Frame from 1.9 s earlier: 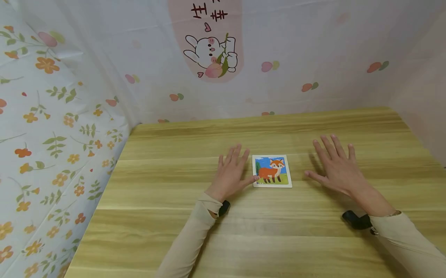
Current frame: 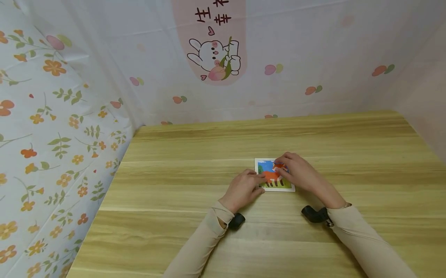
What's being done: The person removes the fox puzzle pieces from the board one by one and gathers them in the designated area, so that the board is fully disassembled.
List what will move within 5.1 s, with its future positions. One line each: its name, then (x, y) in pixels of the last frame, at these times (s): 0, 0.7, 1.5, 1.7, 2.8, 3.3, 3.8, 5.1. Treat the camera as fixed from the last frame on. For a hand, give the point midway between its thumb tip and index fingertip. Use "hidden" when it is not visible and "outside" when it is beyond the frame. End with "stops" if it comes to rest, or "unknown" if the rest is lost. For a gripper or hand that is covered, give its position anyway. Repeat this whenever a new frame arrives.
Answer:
right hand: (278, 168) (268, 165) stops

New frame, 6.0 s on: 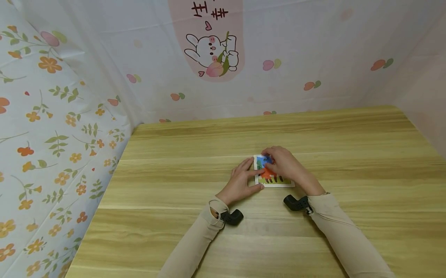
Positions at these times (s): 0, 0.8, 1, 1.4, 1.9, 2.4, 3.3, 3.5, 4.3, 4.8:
blue sky and green tree corner puzzle piece: (263, 161) (281, 152) (286, 151) (294, 150) (300, 151) stops
right hand: (266, 160) (286, 152) (291, 151) (299, 150) (305, 150) (308, 152) (308, 153) (309, 153) (307, 148) (296, 152)

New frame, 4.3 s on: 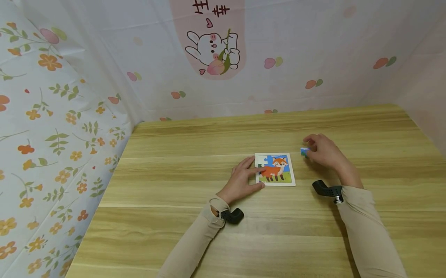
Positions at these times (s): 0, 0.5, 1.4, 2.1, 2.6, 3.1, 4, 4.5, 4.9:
right hand: (308, 147) (298, 151) (296, 153) (296, 153) (295, 153) (294, 153) (298, 151) (283, 154) (277, 159)

